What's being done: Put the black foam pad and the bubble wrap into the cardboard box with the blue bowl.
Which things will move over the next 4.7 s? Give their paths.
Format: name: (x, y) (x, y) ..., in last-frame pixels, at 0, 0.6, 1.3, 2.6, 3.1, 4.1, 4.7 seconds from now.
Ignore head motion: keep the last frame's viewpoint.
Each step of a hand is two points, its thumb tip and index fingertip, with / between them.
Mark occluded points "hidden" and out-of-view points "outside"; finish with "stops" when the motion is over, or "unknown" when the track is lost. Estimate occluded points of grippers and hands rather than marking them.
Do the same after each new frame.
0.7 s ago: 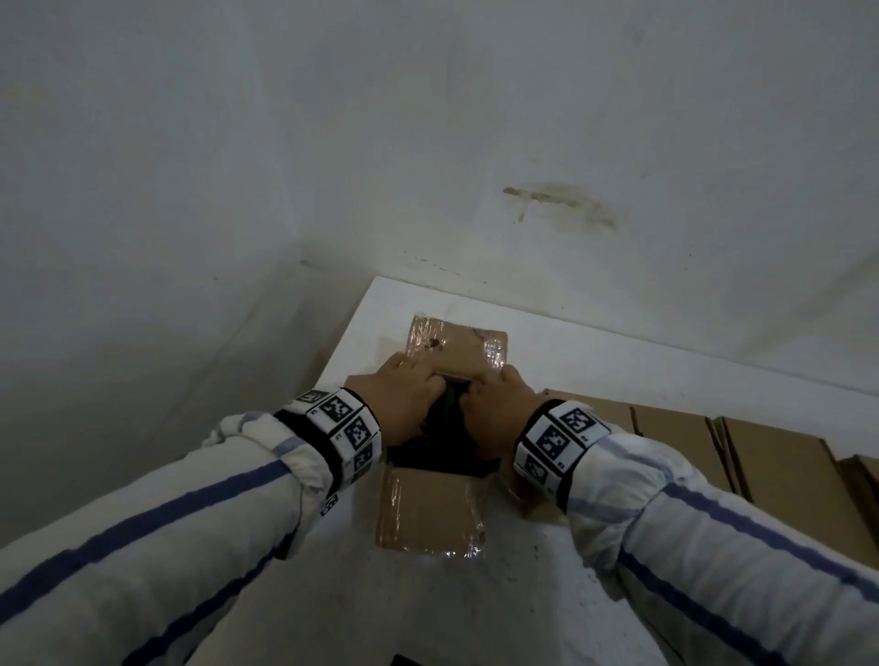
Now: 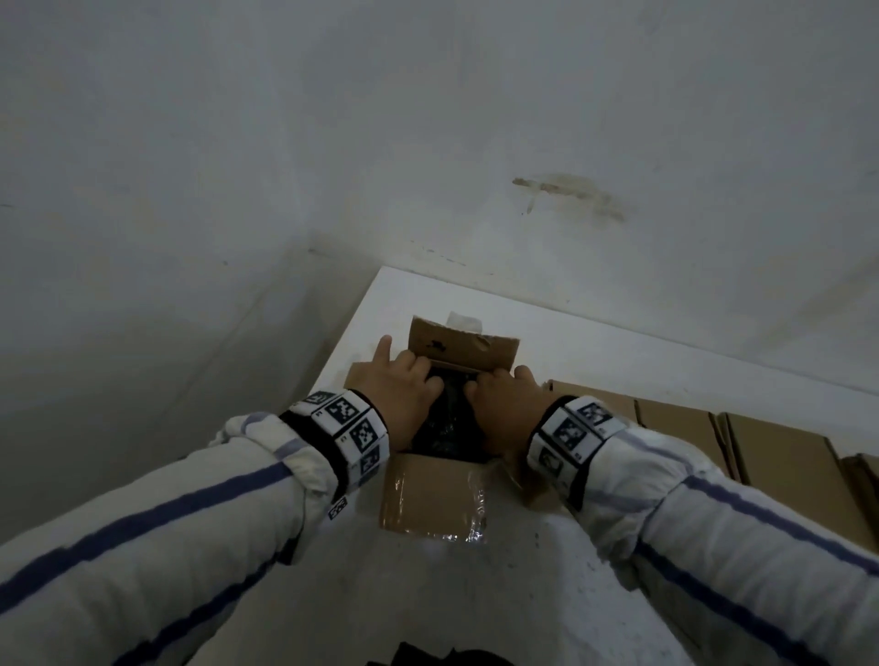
black foam pad: (448, 416) (437, 411) (469, 416) hidden hidden hidden hidden
left hand: (409, 419)/(425, 383) (368, 378)/(382, 349) (438, 399)/(437, 377) (384, 423)/(425, 414) (375, 500)/(418, 440) (419, 416)/(399, 364) (416, 420)/(416, 362)
right hand: (480, 427)/(474, 396) (449, 433)/(451, 389) (499, 371)/(470, 336) (488, 378)/(471, 357) (501, 397)/(473, 390) (454, 366)/(451, 366) (460, 447)/(447, 440)

